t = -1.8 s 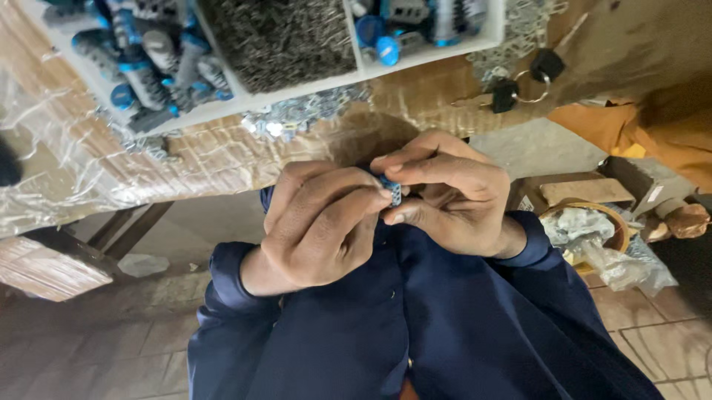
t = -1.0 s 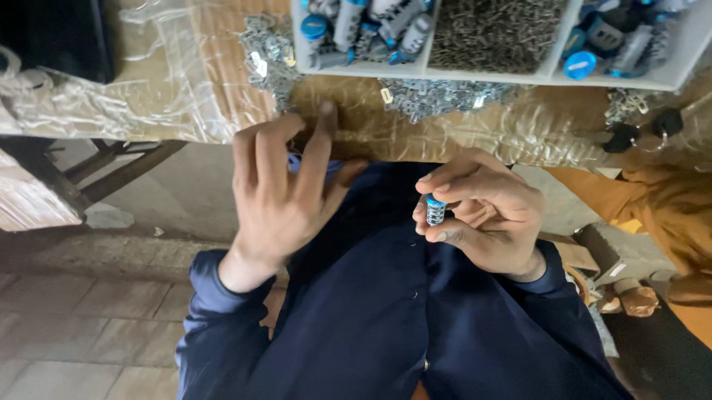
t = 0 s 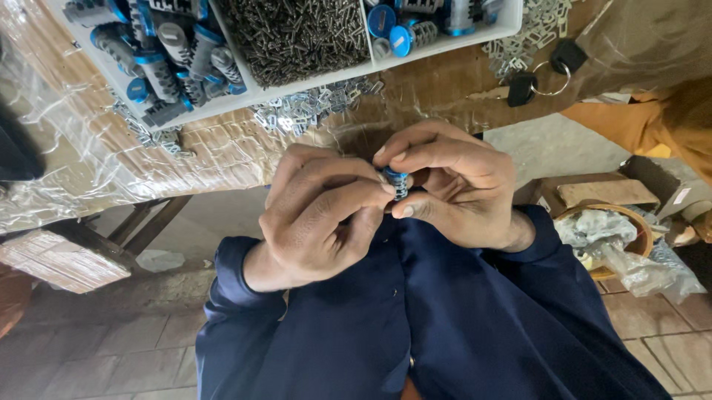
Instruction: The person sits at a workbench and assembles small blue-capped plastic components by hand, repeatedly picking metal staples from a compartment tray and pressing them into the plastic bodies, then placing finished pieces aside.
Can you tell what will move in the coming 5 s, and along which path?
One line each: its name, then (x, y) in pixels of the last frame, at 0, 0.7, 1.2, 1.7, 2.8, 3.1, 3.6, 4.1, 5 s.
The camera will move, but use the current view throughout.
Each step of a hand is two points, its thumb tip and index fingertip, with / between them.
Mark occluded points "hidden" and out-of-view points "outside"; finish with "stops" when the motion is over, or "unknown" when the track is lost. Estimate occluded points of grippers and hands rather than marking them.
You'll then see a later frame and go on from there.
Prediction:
grey lock cylinder with blue cap: (397, 184) (438, 206) (451, 195) (510, 176) (374, 212) (426, 190) (385, 190) (388, 199) (442, 186)
left hand: (387, 184)/(383, 188) (435, 224)/(462, 211) (446, 201)/(454, 146) (440, 134)/(438, 85) (367, 221)/(355, 191) (348, 153)/(357, 137) (367, 198)/(360, 197) (383, 221)/(380, 212) (344, 158)/(354, 132)
right hand: (404, 204)/(398, 161) (439, 238)/(431, 190) (455, 221)/(452, 177) (511, 201)/(518, 159) (389, 233)/(374, 190) (426, 209)/(426, 166) (391, 206)/(385, 165) (398, 222)/(392, 180) (443, 212)/(449, 168)

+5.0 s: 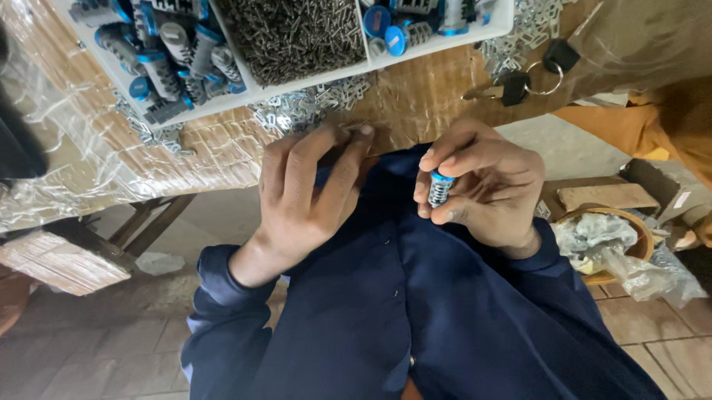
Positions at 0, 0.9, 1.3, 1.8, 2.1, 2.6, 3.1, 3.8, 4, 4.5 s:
grey lock cylinder with blue cap: (439, 189) (380, 210) (578, 140) (404, 148) (393, 125) (409, 124) (408, 126) (412, 168) (390, 176) (357, 197)
pair of black-headed keys on a ring: (542, 76) (542, 76) (545, 72) (350, 215) (354, 212) (399, 181) (430, 176) (386, 176) (372, 181) hidden
left hand: (344, 162)/(354, 136) (389, 220)/(376, 197) (485, 110)/(518, 59) (357, 192)/(353, 181) (362, 191)/(363, 176) (417, 161)/(418, 151) (423, 144)/(437, 137) (389, 184)/(374, 170) (369, 183)/(357, 182) (334, 200)/(327, 205)
right hand: (441, 214)/(446, 171) (383, 232)/(378, 185) (580, 130)/(598, 131) (403, 154)/(416, 137) (394, 131)/(395, 121) (409, 121)/(415, 116) (415, 140)/(420, 116) (411, 172)/(415, 141) (384, 185)/(395, 154) (350, 201)/(360, 177)

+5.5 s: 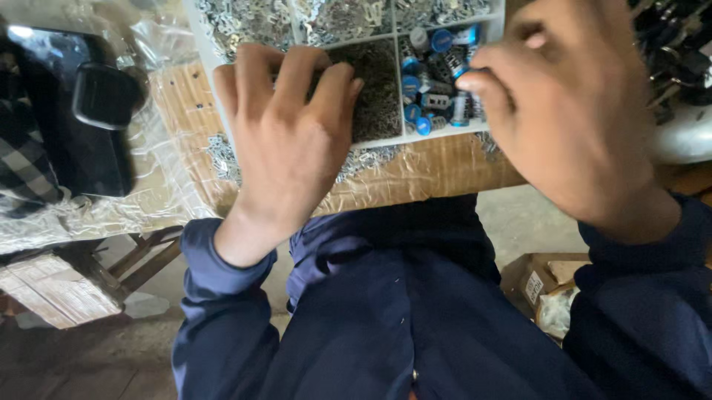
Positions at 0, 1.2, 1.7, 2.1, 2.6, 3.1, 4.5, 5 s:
grey lock cylinder with blue cap: hidden (395, 83) (387, 98) (403, 73) (392, 90) (383, 96) (404, 72) (397, 89)
left hand: (347, 90)/(335, 84) (367, 98)/(355, 83) (364, 110)/(351, 99) (358, 82)/(360, 57) (378, 111)/(362, 92) (369, 109)/(357, 107) (367, 85)/(354, 65) (375, 98)/(355, 84)
right hand: (473, 77)/(498, 74) (389, 105)/(398, 48) (392, 113)/(397, 66) (397, 96)/(414, 46) (396, 107)/(406, 60) (400, 104)/(398, 84) (410, 106)/(420, 69) (400, 103)/(412, 59)

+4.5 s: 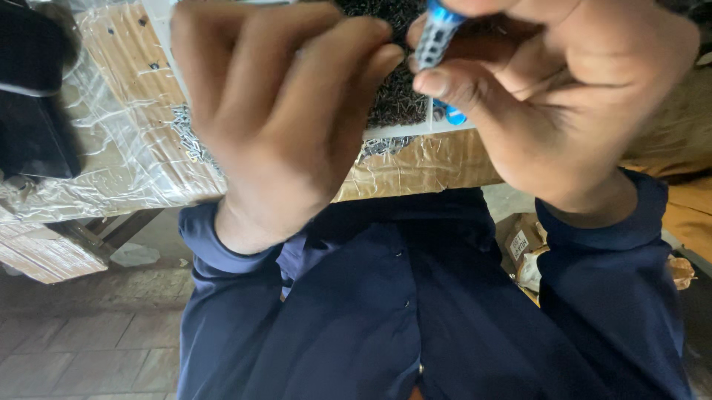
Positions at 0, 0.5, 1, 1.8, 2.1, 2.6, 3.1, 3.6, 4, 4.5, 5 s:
grey lock cylinder with blue cap: (437, 36) (426, 60) (415, 67) (418, 81) (418, 90) (417, 97) (439, 27) (430, 42) (414, 55) (436, 29) (432, 40)
left hand: (385, 55)/(371, 26) (398, 79)/(373, 61) (395, 74)/(361, 65) (388, 93)/(359, 87) (395, 117)/(367, 111) (402, 118)/(380, 111) (361, 82)/(357, 66) (378, 78)/(373, 53) (391, 77)/(380, 60) (370, 71)/(363, 36) (384, 67)/(370, 49)
right hand: (440, 83)/(463, 34) (426, 79)/(452, 18) (424, 79)/(436, 30) (418, 100)/(432, 47) (410, 110)/(432, 72) (396, 104)/(423, 69) (439, 85)/(485, 62) (444, 87)/(464, 27) (424, 77)/(437, 37) (436, 64)/(480, 60) (424, 78)/(455, 4)

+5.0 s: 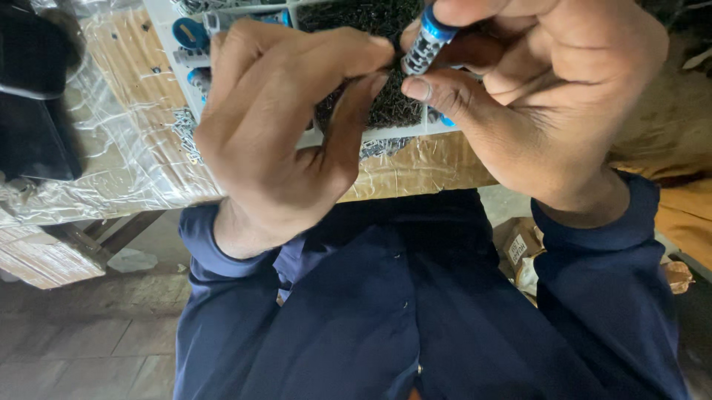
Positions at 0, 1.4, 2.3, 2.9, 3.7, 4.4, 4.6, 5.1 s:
grey lock cylinder with blue cap: (427, 44) (374, 95) (521, 115) (535, 212) (503, 194) (541, 200) (639, 206) (619, 152)
pair of black-headed keys on a ring: hidden hidden hidden hidden hidden (281, 334) (507, 251) (576, 147)
left hand: (381, 71)/(368, 53) (350, 111)/(305, 94) (255, 153)/(247, 147) outside outside (326, 271)/(348, 267) (472, 245)/(470, 244) (425, 184)/(443, 177)
right hand: (419, 81)/(448, 11) (362, 114)/(390, 80) (495, 163)/(555, 102) (527, 235)/(554, 192) (487, 216)/(515, 179) (526, 218)/(565, 187) (612, 221)/(684, 187) (591, 170)/(664, 126)

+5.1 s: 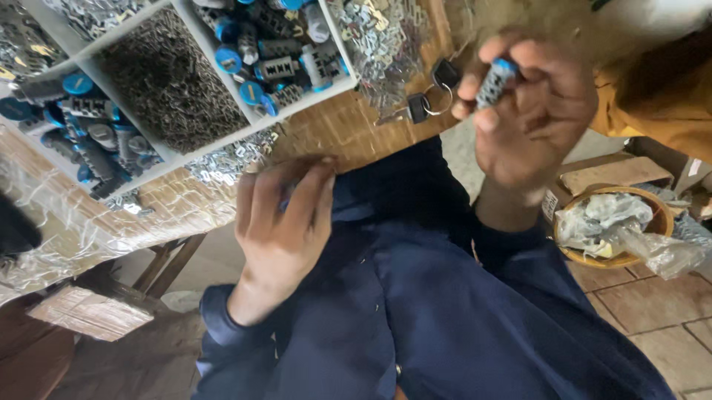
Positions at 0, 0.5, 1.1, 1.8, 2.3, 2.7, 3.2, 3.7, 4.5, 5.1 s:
grey lock cylinder with blue cap: (496, 83) (414, 196) (422, 197) (348, 211) (297, 247) (273, 272) (282, 248) (310, 229) (322, 224) (354, 232)
left hand: (325, 171)/(329, 161) (329, 177)/(331, 150) (358, 162)/(348, 125) (335, 213)/(314, 214) (286, 256)/(270, 254) (267, 279)/(254, 269) (217, 227)/(179, 214) (233, 238)/(221, 244) (303, 207)/(284, 188) (292, 193)/(270, 168)
right hand: (478, 110)/(526, 42) (411, 219)/(422, 173) (415, 222)/(431, 187) (356, 233)/(347, 195) (317, 261)/(295, 229) (295, 274)/(269, 251) (295, 266)/(268, 227) (317, 250)/(300, 208) (331, 244)/(316, 210) (360, 250)/(348, 215)

